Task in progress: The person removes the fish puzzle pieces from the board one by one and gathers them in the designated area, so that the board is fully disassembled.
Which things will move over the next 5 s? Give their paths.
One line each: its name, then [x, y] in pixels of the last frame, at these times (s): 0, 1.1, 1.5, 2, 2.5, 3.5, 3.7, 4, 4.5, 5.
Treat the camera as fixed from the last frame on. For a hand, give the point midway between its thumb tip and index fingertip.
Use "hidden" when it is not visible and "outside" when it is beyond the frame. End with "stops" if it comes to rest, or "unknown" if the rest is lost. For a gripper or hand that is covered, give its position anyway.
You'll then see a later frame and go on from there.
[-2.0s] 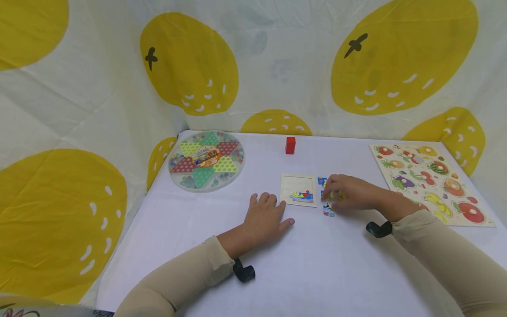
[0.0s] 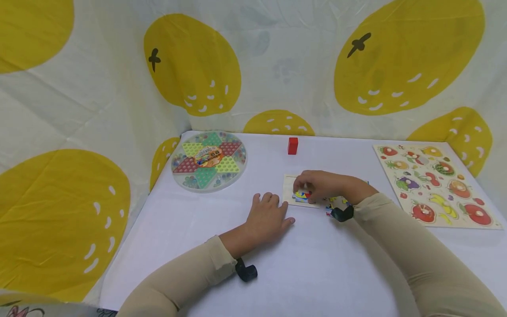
yellow and blue puzzle piece: [299, 196] [302, 195] [306, 195] [325, 197] [351, 215] stops
right hand: [306, 199] [307, 194] [306, 193] [326, 192] [352, 210] [333, 199] [323, 195] [315, 196] stops

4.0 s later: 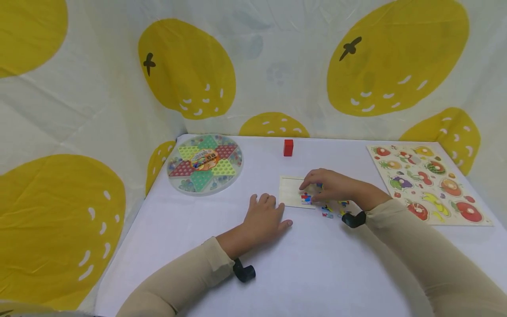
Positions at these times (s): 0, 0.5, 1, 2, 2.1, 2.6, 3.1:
red and blue corner puzzle piece: [306, 198] [307, 198] [308, 198] [333, 198] [343, 200] [370, 215] [371, 216]
right hand: [310, 197] [310, 200] [310, 201] [338, 196] [348, 198] [372, 208] [373, 210]

